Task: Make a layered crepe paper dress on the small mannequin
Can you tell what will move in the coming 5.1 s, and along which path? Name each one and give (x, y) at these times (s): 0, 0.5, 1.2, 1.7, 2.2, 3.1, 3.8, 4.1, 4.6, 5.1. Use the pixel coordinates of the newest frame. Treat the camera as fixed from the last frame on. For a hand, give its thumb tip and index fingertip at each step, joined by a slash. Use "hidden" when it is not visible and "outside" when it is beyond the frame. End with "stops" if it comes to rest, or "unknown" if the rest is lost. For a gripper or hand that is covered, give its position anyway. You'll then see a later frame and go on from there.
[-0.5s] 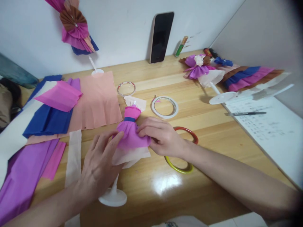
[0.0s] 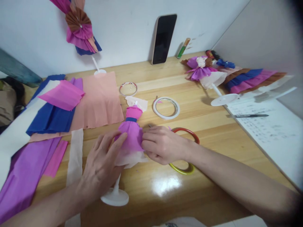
small mannequin in pink, purple and white crepe dress with blue belt: (130, 139) (129, 139) (122, 141) (122, 143) (123, 143) (125, 143) (122, 148) (122, 148) (123, 159) (107, 178)
left hand: (120, 152)/(127, 135) (117, 154)/(134, 144) (104, 140)/(113, 137) (110, 144)/(116, 140) (113, 161)/(116, 144) (113, 150)/(120, 149) (115, 184)/(121, 173) (97, 165)/(95, 172) (118, 203)/(108, 212) (142, 214)/(134, 201)
right hand: (148, 145)/(151, 153) (145, 138)/(137, 142) (137, 147)/(129, 143) (131, 161)/(134, 160) (132, 158)/(138, 170) (140, 155)/(145, 171) (154, 129)/(151, 135) (147, 124)/(144, 125) (138, 131)/(137, 132) (143, 137)/(133, 133)

